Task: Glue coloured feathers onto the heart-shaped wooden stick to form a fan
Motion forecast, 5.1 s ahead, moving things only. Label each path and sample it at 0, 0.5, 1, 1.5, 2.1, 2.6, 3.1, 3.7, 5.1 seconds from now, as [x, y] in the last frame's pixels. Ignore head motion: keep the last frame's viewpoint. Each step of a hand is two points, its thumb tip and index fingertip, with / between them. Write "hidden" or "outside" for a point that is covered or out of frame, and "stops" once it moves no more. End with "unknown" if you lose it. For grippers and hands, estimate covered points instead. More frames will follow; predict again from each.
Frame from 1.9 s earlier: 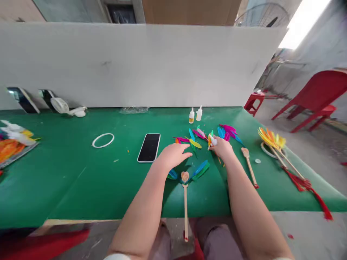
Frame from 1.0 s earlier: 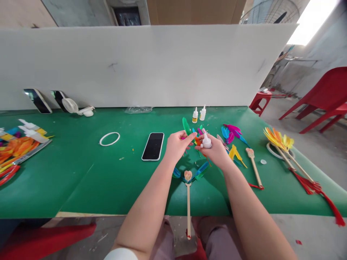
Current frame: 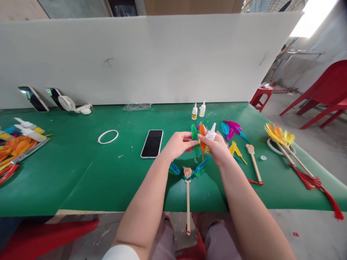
white glue bottle with yellow label: [211, 135] [208, 136] [260, 133] [241, 125] [236, 119] [215, 123] [207, 133] stops
orange feather: [202, 135] [200, 136] [251, 131] [239, 126] [228, 121] [208, 127] [200, 132] stops
green feather: [194, 133] [194, 133] [182, 124] [200, 134] stops
blue feather: hidden hidden hidden hidden [224, 113] [201, 114] [193, 121] [194, 131] [191, 134]
blue feather: hidden hidden hidden hidden hidden hidden [181, 124] [191, 128] [163, 134]
left hand: [202, 142]/[200, 140] [200, 141]/[200, 138] [190, 129]/[188, 129] [196, 149]/[203, 137] [198, 145]/[201, 135] [198, 136]/[197, 130] [190, 129]/[189, 129] [198, 135]/[198, 135] [169, 136]/[167, 137]
right hand: [199, 135]/[202, 138] [197, 137]/[203, 141] [245, 132]/[250, 136] [233, 129]/[237, 130] [225, 125]/[228, 124] [204, 128]/[209, 126] [196, 136]/[203, 136] [196, 133]/[200, 132] [196, 134]/[203, 135]

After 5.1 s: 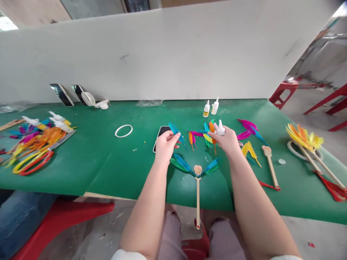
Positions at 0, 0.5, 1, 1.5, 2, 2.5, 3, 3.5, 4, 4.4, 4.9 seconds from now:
white glue bottle with yellow label: [220, 130] [209, 135] [208, 133] [214, 133] [209, 131] [224, 124] [232, 127] [252, 130] [255, 128] [250, 138] [252, 139]
orange feather: [212, 132] [201, 137] [199, 132] [185, 130] [149, 133] [154, 133] [177, 172] [188, 193] [184, 201] [194, 199] [201, 202]
blue feather: [175, 131] [183, 137] [184, 139] [185, 142] [187, 144] stops
left hand: [181, 133]/[179, 134] [189, 140]/[183, 131] [200, 147]/[198, 143] [193, 141]/[192, 139] [161, 131]/[168, 130] [172, 135]/[167, 125] [190, 157]/[194, 152] [199, 173]/[213, 173] [200, 178]/[211, 178] [209, 178]/[220, 177] [214, 182]/[224, 180]
right hand: [208, 132]/[216, 134] [196, 138]/[205, 140] [195, 135]/[203, 137] [201, 133]/[209, 130] [210, 130]/[212, 128] [223, 129]/[227, 118] [239, 125]/[234, 120] [283, 120]/[254, 106] [286, 116]/[254, 109] [271, 119]/[244, 119] [279, 118]/[247, 135]

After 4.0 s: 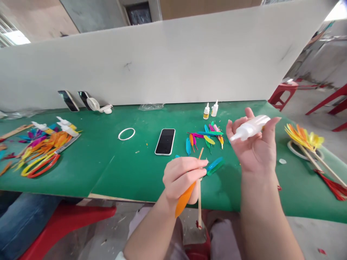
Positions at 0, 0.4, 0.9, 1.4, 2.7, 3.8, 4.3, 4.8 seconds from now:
white glue bottle with yellow label: [251, 128] [247, 137] [248, 138] [225, 133] [216, 136] [212, 136] [213, 139] [236, 156]
orange feather: [185, 196] [195, 195] [201, 198] [197, 191] [186, 182] [191, 175] [194, 165] [188, 171]
left hand: [200, 175]/[210, 174] [208, 175]/[219, 174] [213, 179]/[223, 177] [207, 172]/[218, 172] [196, 164]/[205, 164] [198, 163]/[206, 163] [197, 160]/[204, 149] [183, 165]/[185, 151]
right hand: [279, 115]/[249, 110] [266, 119]/[241, 119] [272, 117]/[244, 134] [210, 135]/[217, 135] [225, 123]/[208, 123] [213, 129]/[209, 125] [211, 134]/[212, 131] [241, 152]/[242, 152]

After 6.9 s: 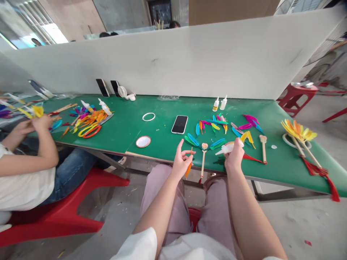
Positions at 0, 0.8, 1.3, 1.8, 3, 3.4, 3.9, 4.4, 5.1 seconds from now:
white glue bottle with yellow label: [228, 148] [223, 149] [224, 149] [225, 145] [222, 143] stops
orange feather: [189, 168] [202, 160] [203, 160] [203, 160] [198, 172] [199, 172] [204, 154] stops
left hand: [194, 155]/[182, 140] [206, 162]/[190, 141] [207, 164]/[193, 142] [207, 161]/[189, 141] [207, 154]/[188, 137] stops
right hand: [238, 138]/[228, 145] [222, 145]/[217, 148] [222, 145]/[218, 147] [229, 138]/[220, 143] [231, 135]/[220, 142] stops

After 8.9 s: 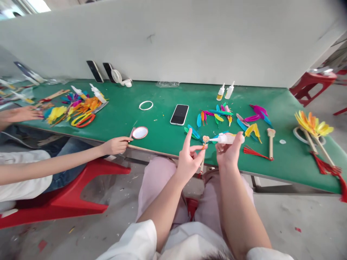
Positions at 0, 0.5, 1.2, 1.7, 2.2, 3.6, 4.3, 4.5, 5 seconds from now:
white glue bottle with yellow label: [228, 138] [232, 135] [232, 119] [213, 123] [210, 120] stops
orange feather: [203, 148] [179, 148] [173, 135] [179, 134] hidden [193, 119] [195, 126] stops
left hand: [206, 151]/[190, 129] [183, 145]/[174, 129] [171, 138]/[176, 132] [172, 139]/[180, 134] [176, 137]/[185, 135] [198, 121]/[196, 117] [199, 127]/[195, 121] stops
right hand: [243, 132]/[227, 137] [244, 133]/[230, 132] [228, 121]/[233, 116] [208, 128]/[214, 120] [188, 132]/[189, 133] [207, 133]/[206, 134] [201, 151]/[207, 141] stops

